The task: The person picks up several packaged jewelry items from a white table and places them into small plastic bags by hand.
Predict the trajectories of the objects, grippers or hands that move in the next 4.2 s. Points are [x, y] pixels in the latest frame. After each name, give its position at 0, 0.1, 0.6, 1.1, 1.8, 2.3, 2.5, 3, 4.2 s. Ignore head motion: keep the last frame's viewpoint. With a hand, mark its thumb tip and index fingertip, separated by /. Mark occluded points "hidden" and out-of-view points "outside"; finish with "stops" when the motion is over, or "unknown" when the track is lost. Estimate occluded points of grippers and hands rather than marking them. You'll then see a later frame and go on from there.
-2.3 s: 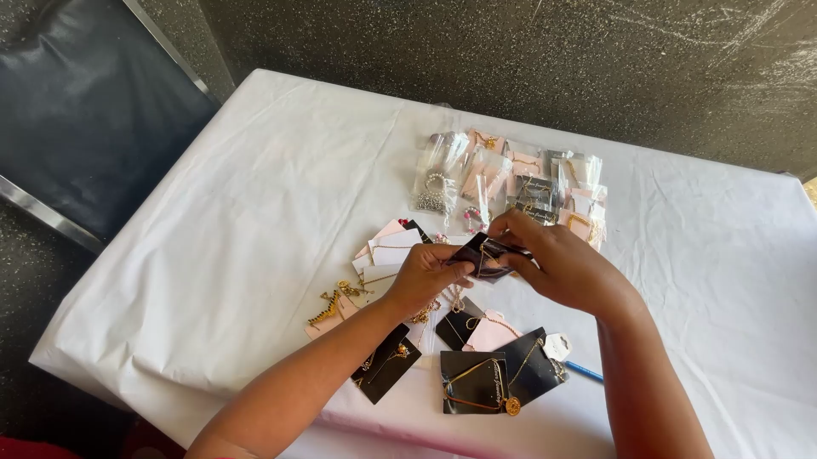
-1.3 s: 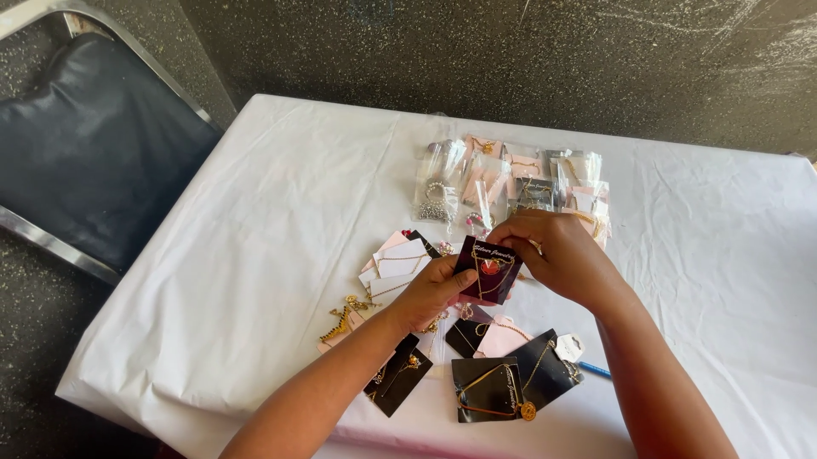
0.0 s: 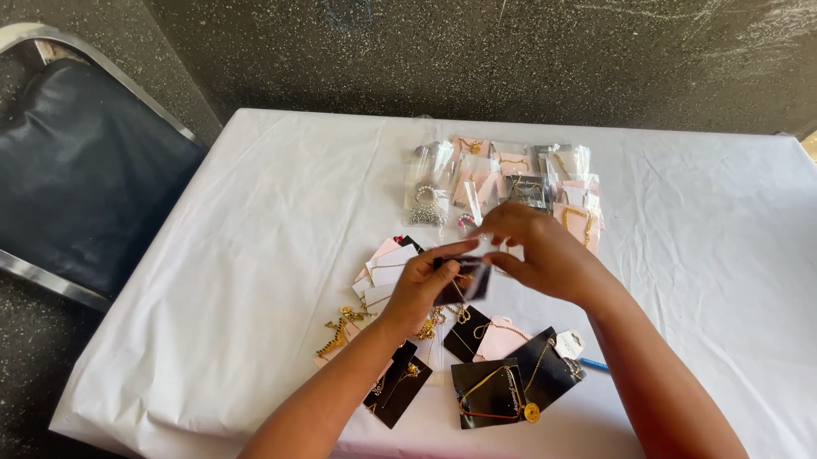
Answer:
black necklace card with gold sunburst pendant in clear sleeve: [461, 279] [451, 264] [545, 230] [574, 261] stops
black necklace card with round gold pendant: [488, 393] [488, 393] [488, 393] [488, 393] [488, 393] [485, 396] [484, 388] [495, 320] [490, 266]
left hand: [459, 266]/[472, 246] [445, 253]/[460, 234] [445, 261]/[446, 217] [449, 263]/[448, 226] [430, 253]/[431, 219] [418, 245]/[424, 220] [426, 249]/[435, 226] [480, 292]/[481, 294] [472, 288]/[471, 277]
right hand: [483, 258]/[472, 235] [483, 257]/[474, 212] [570, 224]/[560, 208] [590, 257]/[603, 228] [590, 248]/[592, 230] [479, 395]/[473, 364] [477, 376]/[470, 362] [492, 310]/[486, 278] [510, 266]/[531, 248]

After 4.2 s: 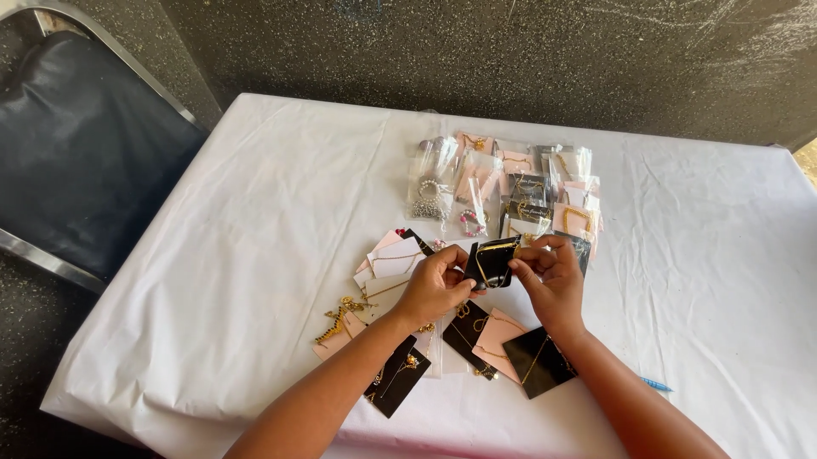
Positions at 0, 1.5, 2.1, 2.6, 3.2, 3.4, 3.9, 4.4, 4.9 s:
left hand: [474, 283]/[474, 271] [467, 285]/[471, 284] [473, 285]/[477, 282] [471, 277]/[469, 268] [465, 363]/[459, 358] [417, 368]/[424, 373] [428, 359]/[428, 371] [416, 358]/[426, 373] [440, 365]/[434, 370]
right hand: [512, 262]/[534, 245] [499, 277]/[506, 271] [508, 274]/[512, 268] [505, 272]/[506, 267] [506, 267]/[509, 263] [512, 265]/[509, 258] stops

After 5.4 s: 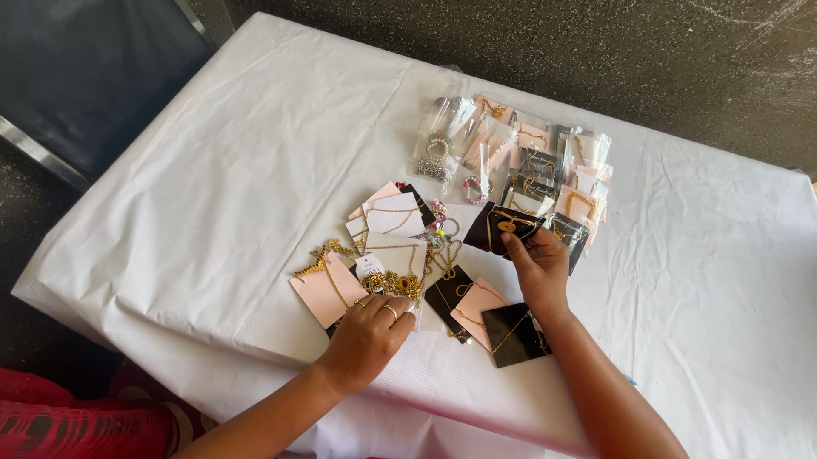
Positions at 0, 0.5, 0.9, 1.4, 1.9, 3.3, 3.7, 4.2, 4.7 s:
black necklace card with round gold pendant: [502, 231] [501, 230] [502, 230] [506, 228] [505, 243] [512, 243] [512, 240] [540, 213] [542, 207]
small clear plastic bag: [428, 314] [421, 313] [414, 300] [435, 273] [464, 230] [496, 236] [498, 226] [494, 232] [492, 228]
left hand: [402, 311]/[402, 325] [392, 309]/[389, 326] [400, 298]/[392, 306] [399, 243]/[402, 245] [448, 211]/[431, 210] [484, 246]/[481, 230] [481, 233]/[475, 232] stops
right hand: [506, 236]/[506, 226] [505, 235]/[505, 225] [503, 235]/[506, 228] [509, 232]/[511, 225] [504, 245]/[498, 229] [516, 238]/[515, 236] [515, 237]/[515, 234] [544, 216]/[541, 216] [547, 213]/[545, 211]

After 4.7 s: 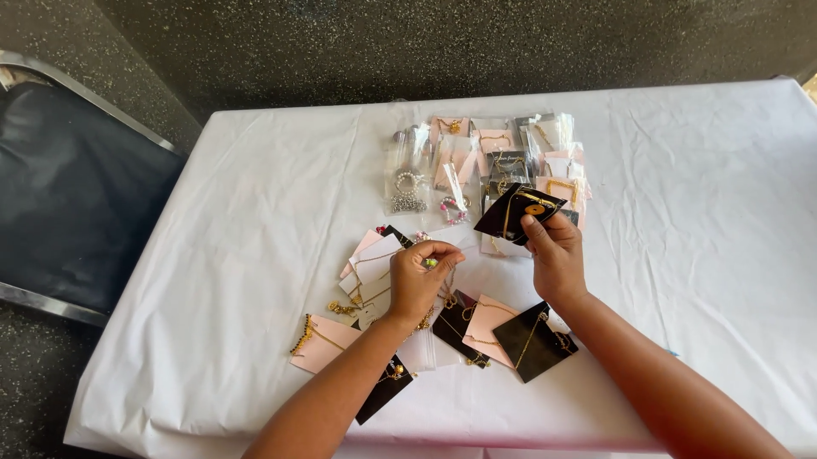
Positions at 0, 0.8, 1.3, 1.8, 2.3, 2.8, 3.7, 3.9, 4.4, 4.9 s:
black necklace card with round gold pendant: [520, 214] [514, 216] [523, 213] [522, 214] [529, 212] [532, 211] [523, 220] [522, 221] [521, 221] [504, 230]
small clear plastic bag: [476, 249] [476, 247] [479, 244] [475, 241] [480, 229] [482, 230] [475, 247] [475, 247] [475, 249] [472, 271]
left hand: [463, 252]/[459, 253] [464, 249]/[457, 249] [466, 251]/[459, 250] [445, 239]/[447, 243] [446, 241]/[456, 226] [451, 245]/[458, 225] [457, 249]/[463, 229] [457, 248]/[463, 228] [457, 249]/[463, 228] [470, 258]/[468, 242]
right hand: [526, 219]/[524, 218] [513, 231]/[517, 232] [518, 228]/[525, 229] [526, 214]/[528, 206] [539, 209]/[558, 185] [543, 208]/[550, 202] [530, 220]/[535, 202] [528, 220]/[534, 203] [528, 220]/[535, 206] [502, 225]/[509, 217]

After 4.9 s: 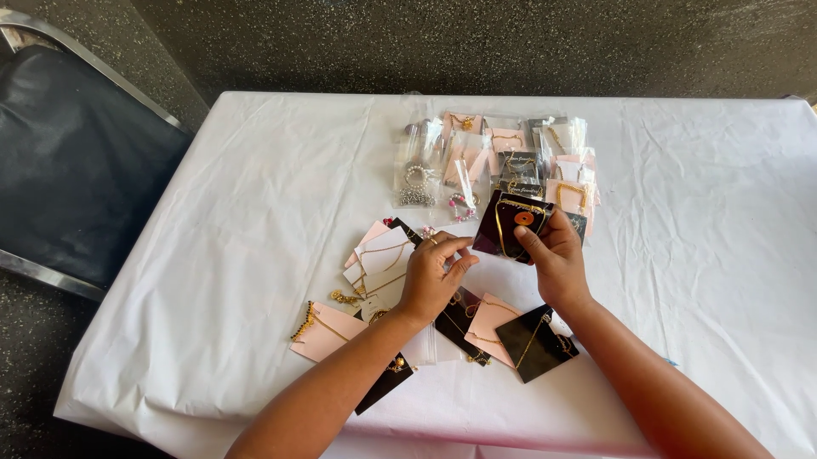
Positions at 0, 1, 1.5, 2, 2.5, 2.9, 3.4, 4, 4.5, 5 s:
black necklace card with round gold pendant: [513, 227] [505, 232] [506, 239] [507, 244] [502, 241] [500, 240] [499, 244] [490, 248] [478, 235] [470, 242]
small clear plastic bag: [480, 268] [475, 281] [476, 289] [479, 294] [476, 297] [472, 298] stops
left hand: [478, 255]/[476, 239] [482, 265]/[482, 260] [489, 273]/[494, 263] [490, 278]/[503, 278] [488, 270]/[495, 273] [489, 279]/[497, 277] [486, 281]/[495, 280] [488, 279]/[496, 279] [483, 271]/[489, 270] [487, 275]/[495, 269]
right hand: [511, 222]/[519, 214] [499, 237]/[509, 220] [500, 243]/[511, 236] [501, 250]/[512, 238] [492, 244]/[500, 236] [490, 242]/[502, 232] [495, 249]/[505, 233] [493, 255]/[495, 246] [508, 254]/[506, 239] [499, 263]/[499, 249]

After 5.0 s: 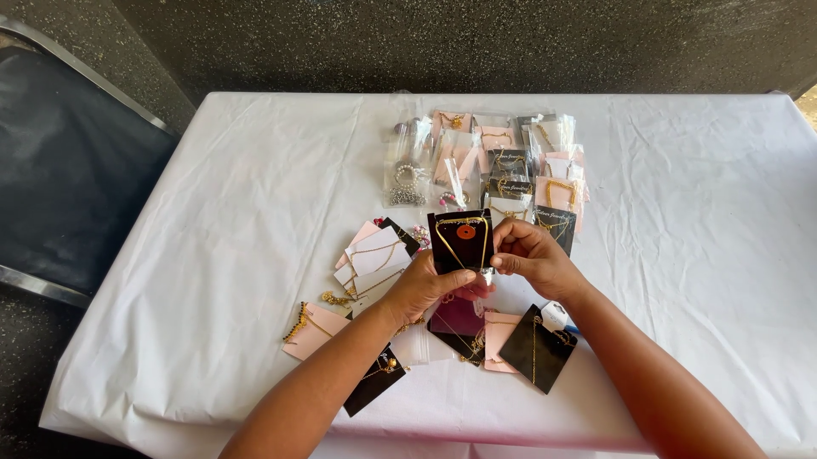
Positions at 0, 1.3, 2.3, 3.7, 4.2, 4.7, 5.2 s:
black necklace card with round gold pendant: [461, 242] [460, 291] [460, 297] [490, 219] [478, 220] stops
small clear plastic bag: [461, 300] [460, 300] [458, 301] [490, 222] [479, 221] stops
left hand: [478, 275]/[486, 268] [479, 271]/[481, 261] [453, 243]/[478, 244] [449, 246]/[462, 234] [481, 295]/[483, 277] [504, 317]/[485, 301] [489, 314]/[484, 297]
right hand: [491, 262]/[490, 248] [481, 263]/[475, 256] [475, 272]/[475, 263] [501, 235]/[526, 192] [487, 248]/[487, 242] stops

